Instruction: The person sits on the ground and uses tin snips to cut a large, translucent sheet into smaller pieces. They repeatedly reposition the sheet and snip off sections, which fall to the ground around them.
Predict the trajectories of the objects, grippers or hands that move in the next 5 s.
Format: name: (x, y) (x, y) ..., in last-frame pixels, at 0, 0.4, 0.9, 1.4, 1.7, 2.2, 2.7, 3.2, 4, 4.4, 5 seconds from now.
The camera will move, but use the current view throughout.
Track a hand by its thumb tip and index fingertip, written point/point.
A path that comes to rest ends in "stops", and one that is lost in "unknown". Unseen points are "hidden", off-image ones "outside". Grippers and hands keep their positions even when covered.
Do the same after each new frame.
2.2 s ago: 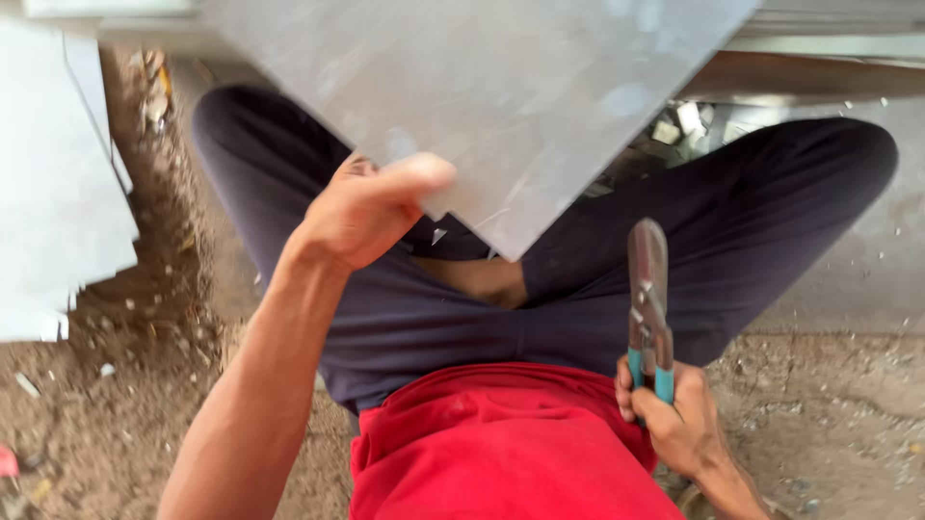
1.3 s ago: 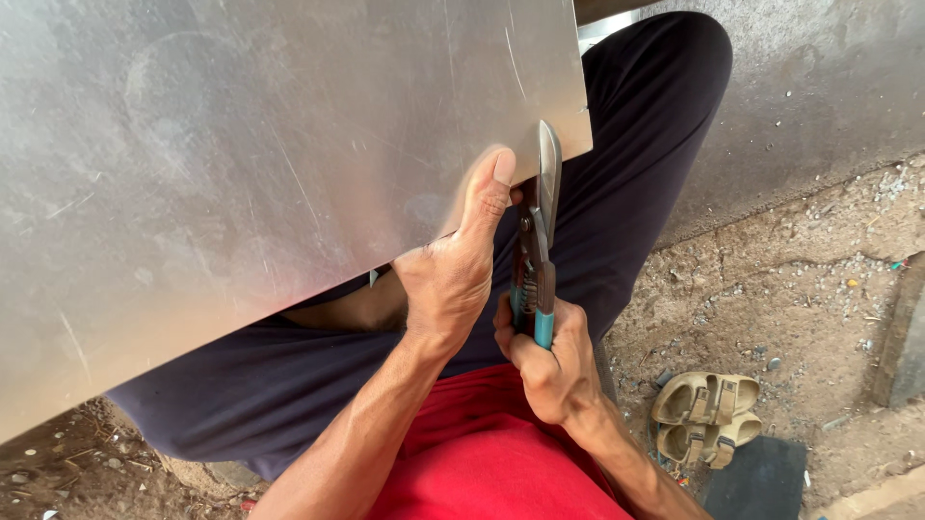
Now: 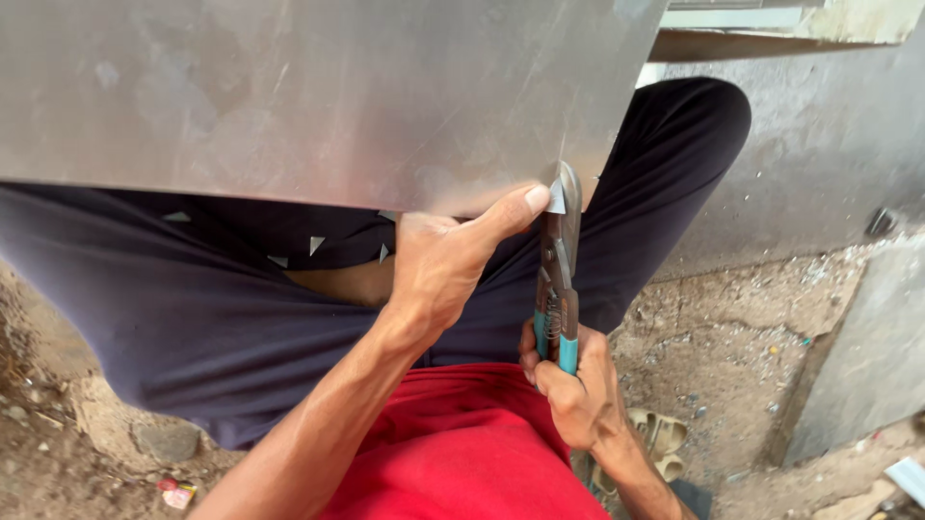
tin snips with teal handles: (558, 272) (536, 306) (543, 324) (525, 303) (540, 309) (552, 315) (554, 307) (387, 290) (437, 268) (531, 270) (524, 252)
large curved metal sheet: (332, 94) (317, 98) (303, 125) (328, 131) (302, 114) outside outside outside (172, 64) (279, 94) (261, 97)
left hand: (533, 200)/(530, 192) (514, 194)/(492, 172) (382, 297)/(379, 274) (387, 304)/(370, 288) (325, 250)/(363, 255) (578, 1)/outside outside (160, 243)/(131, 188) (125, 156)/(216, 234) (465, 176)/(485, 166) (445, 175)/(460, 173)
right hand: (547, 369)/(532, 360) (527, 419)/(494, 377) (587, 416)/(541, 358) (591, 380)/(578, 361) (602, 368)/(592, 372) (566, 383)/(562, 370) (576, 359)/(570, 355) (437, 385)/(404, 356) (507, 351)/(469, 331) (521, 388)/(494, 304) (526, 319)/(520, 315)

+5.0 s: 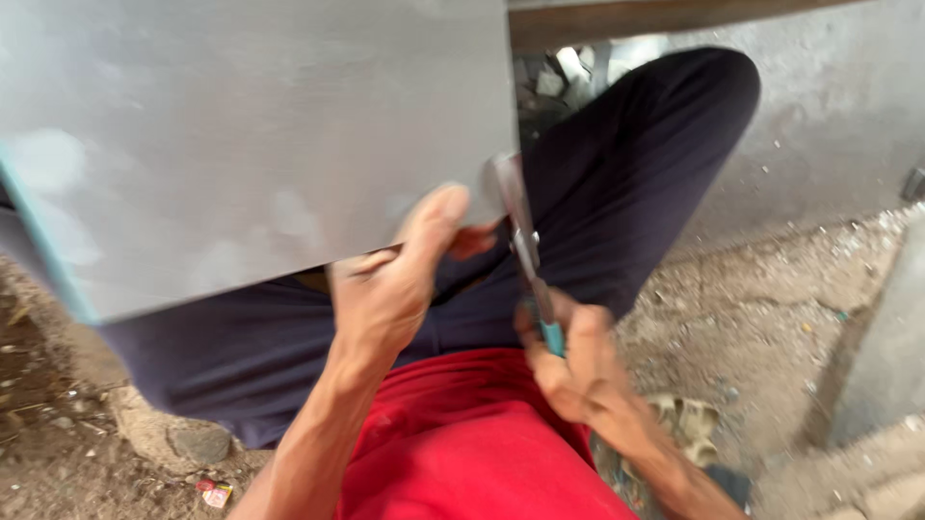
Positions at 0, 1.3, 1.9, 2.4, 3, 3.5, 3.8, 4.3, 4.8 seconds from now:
tin snips with teal handles: (529, 260) (544, 276) (492, 327) (351, 309) (442, 297) (515, 324) (518, 312) (444, 325) (426, 311)
large curved metal sheet: (267, 137) (374, 135) (129, 227) (34, 227) (80, 218) (163, 198) (163, 198) (389, 116) (420, 107)
left hand: (448, 197)/(462, 192) (527, 209)/(526, 188) (245, 267)/(259, 261) (158, 363)/(71, 288) (294, 320)/(278, 274) (436, 303)/(393, 262) (423, 295)/(391, 260) (299, 295)/(301, 268) (297, 297)/(243, 287)
right hand: (535, 325)/(528, 321) (531, 374)/(511, 351) (530, 401)/(493, 368) (432, 382)/(374, 340) (491, 372)/(479, 356) (539, 403)/(515, 362) (546, 394)/(519, 354) (499, 416)/(462, 365) (494, 398)/(460, 361)

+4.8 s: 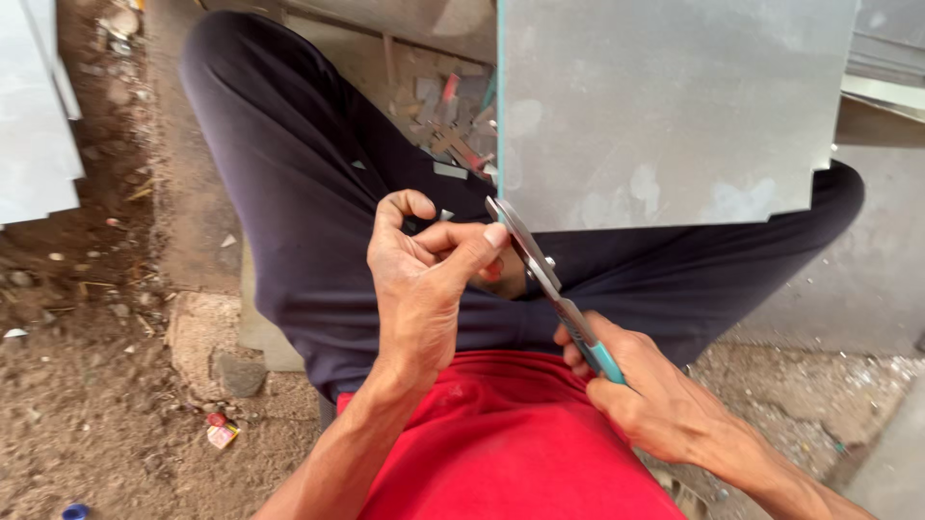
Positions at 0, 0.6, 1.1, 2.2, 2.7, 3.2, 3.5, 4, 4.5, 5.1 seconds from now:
tin snips with teal handles: (554, 293) (609, 313) (449, 253) (563, 255) (544, 286) (512, 238) (512, 233) (636, 292) (625, 298) (632, 268)
large curved metal sheet: (668, 108) outside (127, 72) outside stops
large curved metal sheet: (892, 22) (892, 22) (892, 22) outside outside outside outside (487, 62) (466, 92) (443, 115)
left hand: (494, 228)/(433, 206) (645, 249)/(617, 200) outside (414, 13)/outside (366, 179)/(364, 157) (355, 157)/(348, 71) (330, 125)/(327, 104) (593, 196)/(592, 201) (620, 211)/(611, 198) (611, 218)/(609, 214)
right hand: (601, 392)/(566, 350) (600, 365)/(594, 350) (488, 365)/(461, 348) (581, 344)/(557, 332) (570, 364)/(537, 335) (542, 337)/(504, 296) (546, 313)/(534, 306) (612, 387)/(587, 322) (596, 386)/(580, 303) (597, 345)/(577, 324)

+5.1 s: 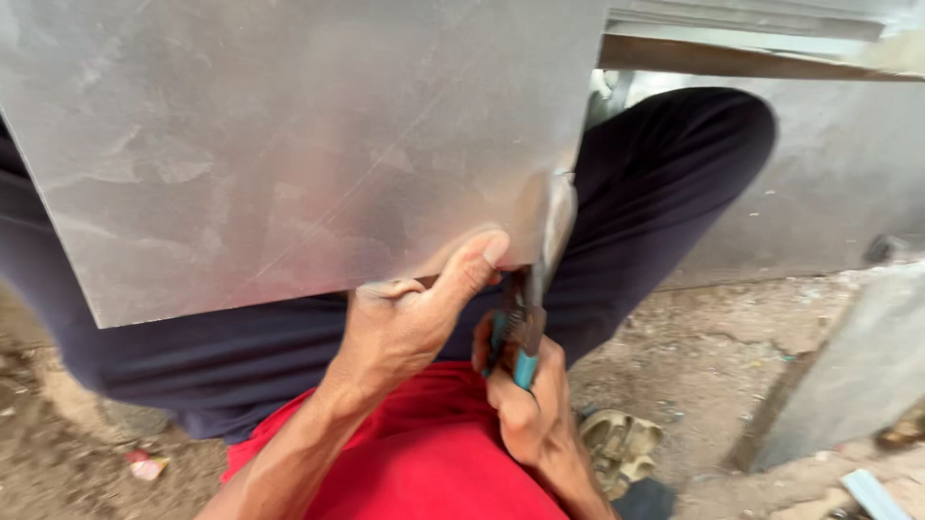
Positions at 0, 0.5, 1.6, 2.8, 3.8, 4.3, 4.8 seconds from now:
tin snips with teal handles: (533, 289) (485, 338) (409, 283) (438, 282) (572, 323) (585, 310) (593, 321)
large curved metal sheet: (296, 144) (138, 136) (206, 131) (274, 105) (209, 11) outside (439, 112)
left hand: (488, 258)/(493, 243) (392, 361)/(359, 295) (229, 348)/(149, 261) (294, 281)/(266, 219) (327, 233)/(281, 186) (324, 185)/(341, 208) (569, 253)/(585, 251)
right hand: (503, 384)/(485, 359) (514, 401)/(504, 387) (484, 354)/(451, 326) (469, 387)/(450, 352) (558, 400)/(542, 389) (561, 389)/(548, 373) (574, 417)/(558, 362)

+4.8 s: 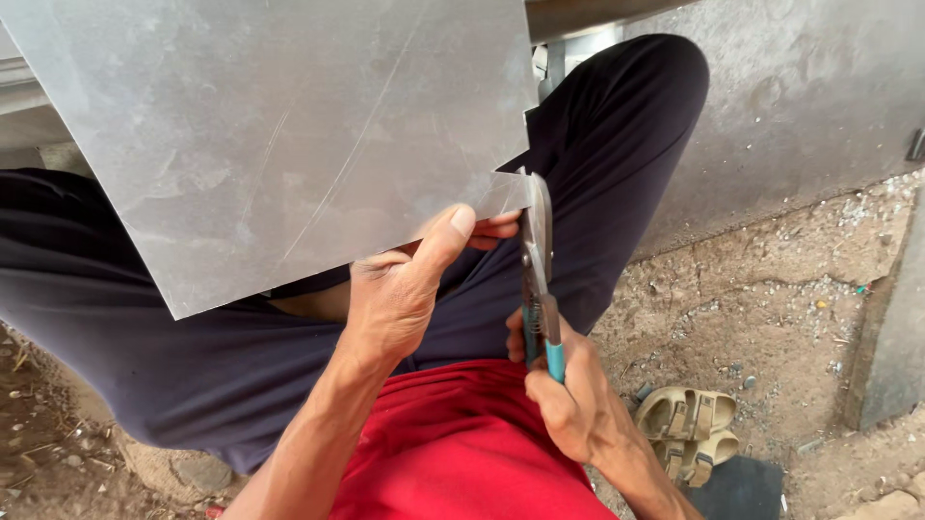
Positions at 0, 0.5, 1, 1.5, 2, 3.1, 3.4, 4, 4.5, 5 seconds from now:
tin snips with teal handles: (539, 282) (527, 293) (512, 314) (418, 327) (499, 314) (364, 298) (371, 280) (544, 309) (514, 283) (555, 247)
large curved metal sheet: (296, 123) (311, 132) (312, 145) (353, 137) (365, 50) (133, 109) (105, 145) (226, 118) (403, 77) (396, 68)
left hand: (465, 219)/(493, 214) (475, 216)/(479, 200) (172, 307)/(169, 287) (276, 319)/(234, 310) (229, 177)/(277, 221) (156, 370)/(126, 361) (157, 388)/(112, 403) (208, 228)/(264, 290) (350, 249)/(337, 195) (355, 279)/(329, 193)
right hand: (538, 380)/(517, 331) (524, 382)/(509, 353) (521, 399)/(494, 366) (475, 420)/(442, 377) (546, 374)/(540, 368) (432, 339)/(397, 324) (442, 302)/(429, 291) (564, 374)/(555, 371) (542, 377)/(513, 329) (591, 331)/(552, 291)

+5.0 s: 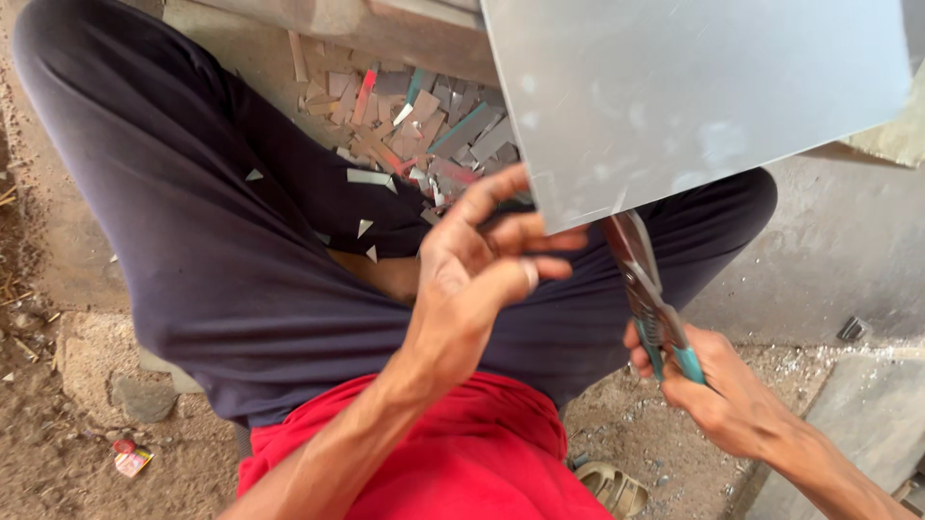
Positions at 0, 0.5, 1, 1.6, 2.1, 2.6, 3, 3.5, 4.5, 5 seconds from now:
tin snips with teal handles: (650, 300) (646, 286) (648, 287) (638, 291) (585, 357) (510, 296) (504, 290) (524, 314) (661, 324) (656, 325)
large curved metal sheet: (694, 94) (670, 86) (654, 86) (528, 97) (476, 96) (479, 90) (464, 90) (503, 70) (592, 69) (579, 48)
left hand: (532, 259)/(535, 173) (546, 209)/(526, 141) (524, 64)/(502, 157) (669, 186)/(665, 167) (510, 163)/(506, 171) (423, 240)/(385, 144) (417, 250)/(387, 155) (499, 259)/(437, 226) (735, 251)/(712, 241) (702, 255)/(683, 251)
right hand: (667, 387)/(629, 339) (685, 367)/(664, 335) (694, 359)/(668, 330) (615, 380)/(597, 350) (598, 435)/(571, 392) (548, 395)/(496, 308) (534, 362)/(530, 357) (550, 402)/(542, 389) (623, 403)/(611, 339) (669, 382)/(635, 385)

